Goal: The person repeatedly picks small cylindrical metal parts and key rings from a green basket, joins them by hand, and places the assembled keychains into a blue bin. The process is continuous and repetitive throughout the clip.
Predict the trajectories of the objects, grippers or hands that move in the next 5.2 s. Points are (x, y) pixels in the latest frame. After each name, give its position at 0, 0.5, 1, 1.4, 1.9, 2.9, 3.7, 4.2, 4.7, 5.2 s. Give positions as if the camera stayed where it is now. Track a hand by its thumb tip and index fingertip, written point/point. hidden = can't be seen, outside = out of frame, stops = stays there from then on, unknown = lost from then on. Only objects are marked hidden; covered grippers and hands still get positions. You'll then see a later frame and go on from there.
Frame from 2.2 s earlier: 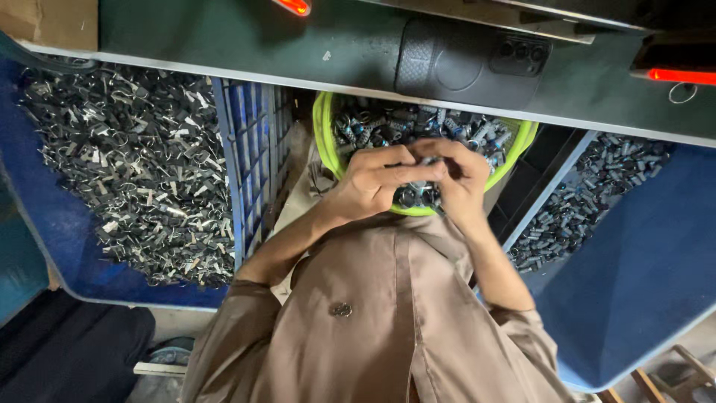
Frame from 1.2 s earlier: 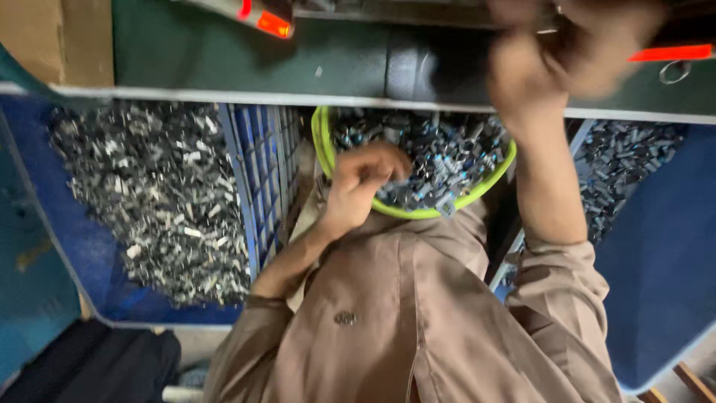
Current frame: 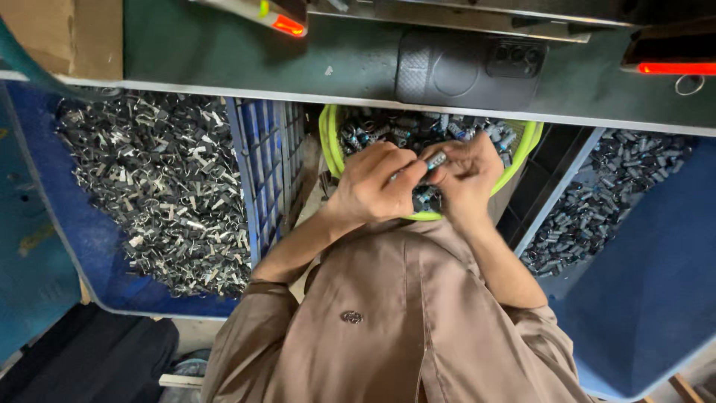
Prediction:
left hand: (408, 174)/(421, 163) (383, 167)/(380, 161) (419, 138)/(431, 124) (409, 183)/(432, 175) (405, 174)/(418, 164) (360, 183)/(376, 193) (389, 187)/(396, 179) (389, 168)/(389, 160) (428, 162)/(445, 148) (415, 184)/(416, 171)

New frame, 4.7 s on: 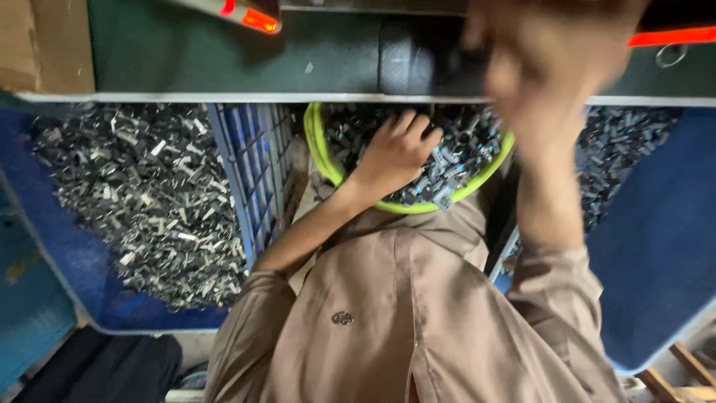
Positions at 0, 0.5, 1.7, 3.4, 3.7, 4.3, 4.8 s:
small gray and blue keychain: hidden hidden hidden hidden (412, 166) (441, 149) outside
left hand: (417, 153)/(434, 138) (407, 177)/(406, 164) (380, 188)/(368, 182) (399, 121)/(405, 103) (399, 169)/(399, 161) (384, 162)/(382, 156) (370, 171)/(379, 176)
right hand: (501, 50)/(509, 44) (428, 167)/(443, 155) (474, 14)/outside (507, 62)/(492, 53) (423, 166)/(423, 164) (434, 150)/(451, 136) outside

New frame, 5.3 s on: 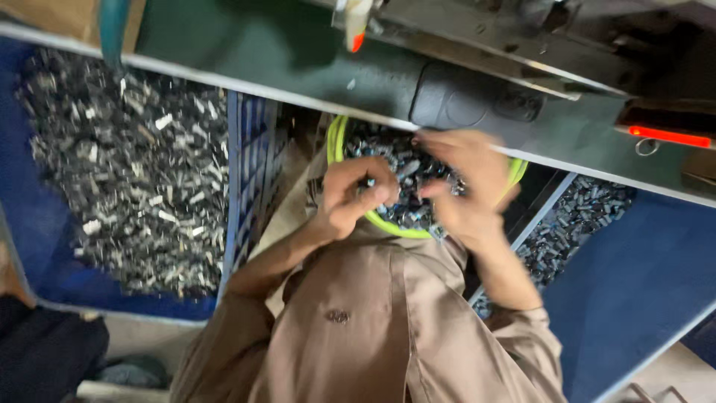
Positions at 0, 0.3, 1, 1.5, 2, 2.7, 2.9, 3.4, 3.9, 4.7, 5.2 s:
small gray and blue keychain: hidden (415, 184) (502, 132) outside hidden hidden hidden hidden hidden hidden hidden
small gray and blue keychain: hidden hidden hidden hidden hidden hidden (396, 193) (429, 183) hidden hidden hidden
small gray and blue keychain: hidden hidden hidden hidden hidden hidden hidden hidden hidden (418, 182) (458, 154)
left hand: (389, 191)/(387, 193) (405, 186)/(403, 176) (357, 159)/(356, 150) (443, 24)/outside (420, 117)/(406, 104) (367, 190)/(359, 182) (391, 196)/(387, 183) (387, 215)/(396, 209) (361, 192)/(380, 204) (401, 184)/(409, 178) (312, 131)/(314, 119)
right hand: (430, 174)/(436, 157) (420, 185)/(431, 181) (505, 125)/(537, 139) (547, 22)/(533, 15) (471, 127)/(467, 124) (386, 193)/(375, 179) (409, 193)/(411, 193) (434, 178)/(440, 171) (532, 52)/(539, 42) (422, 189)/(434, 175) (453, 148)/(478, 148)

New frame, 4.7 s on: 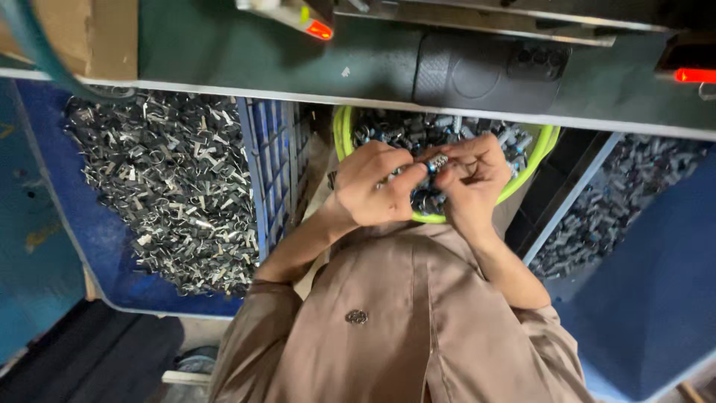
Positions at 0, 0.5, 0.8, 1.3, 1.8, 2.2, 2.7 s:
small gray and blue keychain: (435, 163) (476, 127) hidden hidden hidden hidden hidden
left hand: (415, 168)/(421, 161) (318, 125)/(317, 112) (347, 77)/(350, 66) (308, 53)/(312, 43) (312, 48)/(311, 43) (357, 58)/(357, 42) (377, 143)/(374, 135)
right hand: (441, 170)/(454, 153) (471, 121)/(498, 117) outside (559, 47)/(547, 26) (469, 140)/(459, 140) (437, 157)/(434, 154) (399, 153)/(388, 141)

